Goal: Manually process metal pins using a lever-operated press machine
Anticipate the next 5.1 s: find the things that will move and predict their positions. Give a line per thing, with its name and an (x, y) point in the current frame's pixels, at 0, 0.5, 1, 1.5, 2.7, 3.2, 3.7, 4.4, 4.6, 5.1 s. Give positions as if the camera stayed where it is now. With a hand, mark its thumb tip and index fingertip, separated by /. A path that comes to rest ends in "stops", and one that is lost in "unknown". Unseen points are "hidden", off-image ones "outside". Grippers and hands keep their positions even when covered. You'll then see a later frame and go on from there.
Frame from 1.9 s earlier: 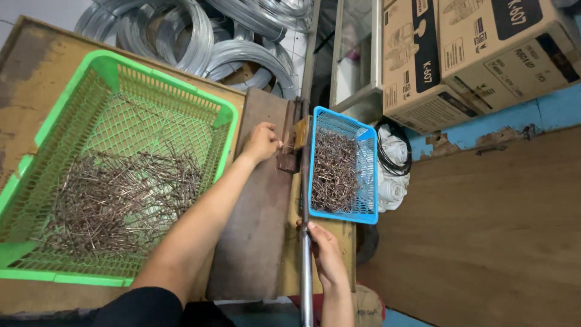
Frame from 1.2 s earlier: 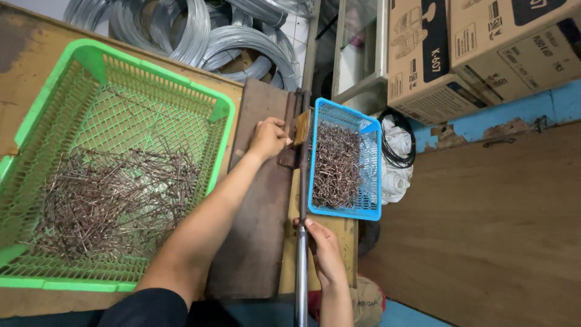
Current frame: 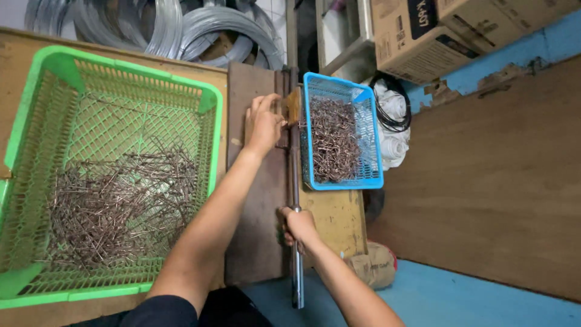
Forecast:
steel press lever: (295, 207) (294, 205) (294, 206) (301, 210) (313, 202) (295, 204) stops
green plastic basket: (116, 180) (116, 180) (116, 180) (116, 180) (116, 180) (116, 180) (116, 180) (116, 180) (126, 188) (141, 166)
small bunch of metal pins: (287, 124) (285, 122) (285, 121) (289, 123) (286, 146) (300, 155) (345, 162) hidden hidden hidden
left hand: (288, 123)/(284, 101) (283, 122)/(285, 120) (283, 120)/(287, 121) (287, 123)/(287, 120) (280, 147)/(279, 144) (294, 160)/(293, 157) (341, 163)/(341, 160) (235, 181)/(235, 178) (99, 201)/(72, 190) (36, 219)/(5, 199)
right hand: (283, 208)/(286, 220) (280, 208)/(283, 218) (278, 208)/(281, 220) (312, 197)/(304, 205) (314, 195)/(312, 198) (303, 205)/(306, 205) (348, 167)/(353, 167) (298, 171)/(299, 166) (219, 214)/(226, 207) (214, 190)/(221, 188)

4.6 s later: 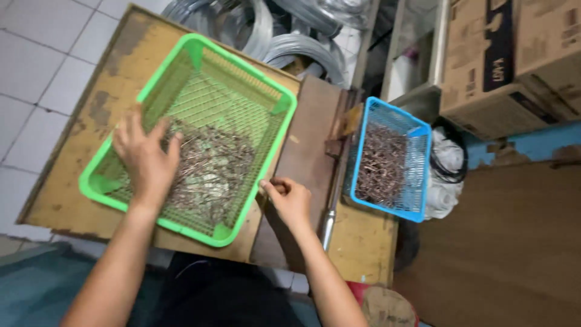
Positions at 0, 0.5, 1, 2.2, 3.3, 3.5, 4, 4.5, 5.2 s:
steel press lever: (330, 214) (330, 214) (330, 214) (330, 214) (322, 219) (334, 221) (331, 217) (329, 216) (318, 217)
green plastic basket: (195, 144) (212, 129) (206, 127) stops
small bunch of metal pins: hidden hidden hidden (229, 140) (309, 124) (318, 124) (317, 120) (321, 129) (334, 133)
left hand: (183, 138)/(170, 122) (138, 135)/(125, 112) (193, 150)/(198, 144) (217, 143)/(221, 139) (309, 128)/(310, 124) (316, 125)/(317, 123) (314, 121)/(310, 123) (315, 126)/(314, 127) (329, 133)/(329, 132)
right hand: (264, 187)/(271, 184) (265, 167)/(271, 168) (224, 153)/(222, 148) (232, 142)/(246, 127) (329, 198)/(318, 204) (344, 203)/(328, 206) (342, 203)/(326, 203) (340, 202)/(326, 200) (323, 202)/(317, 202)

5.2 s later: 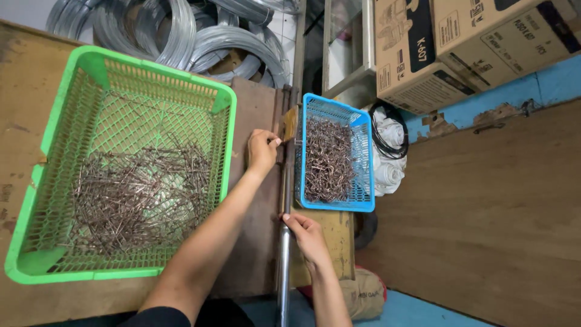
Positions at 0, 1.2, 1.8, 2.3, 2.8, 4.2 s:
steel press lever: (286, 227) (289, 227) (283, 229) (301, 222) (286, 228) (288, 222)
small bunch of metal pins: (281, 142) (285, 145) (282, 141) (277, 148) (281, 164) hidden
left hand: (276, 143)/(276, 142) (284, 146)/(282, 144) (281, 140)/(280, 138) (275, 150)/(275, 145) (274, 163)/(273, 158) (252, 192)/(257, 189)
right hand: (286, 219)/(281, 219) (278, 227)/(280, 239) (283, 213)/(280, 218) (316, 201)/(292, 211) (284, 221)/(281, 225) (301, 187)/(303, 181)

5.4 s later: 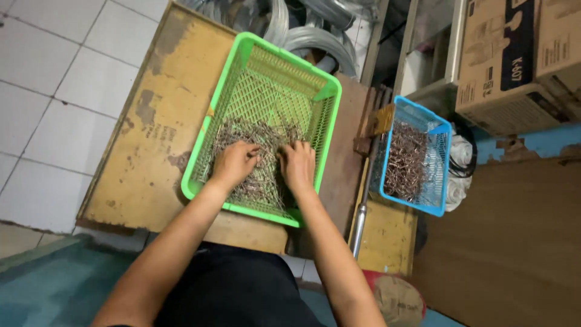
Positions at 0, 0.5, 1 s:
small bunch of metal pins: hidden (262, 157) (279, 154)
left hand: (254, 159)/(257, 150) (262, 161)/(263, 151) (271, 164)/(271, 152)
right hand: (278, 156)/(282, 152) (304, 146)/(303, 145) (302, 151)/(301, 151)

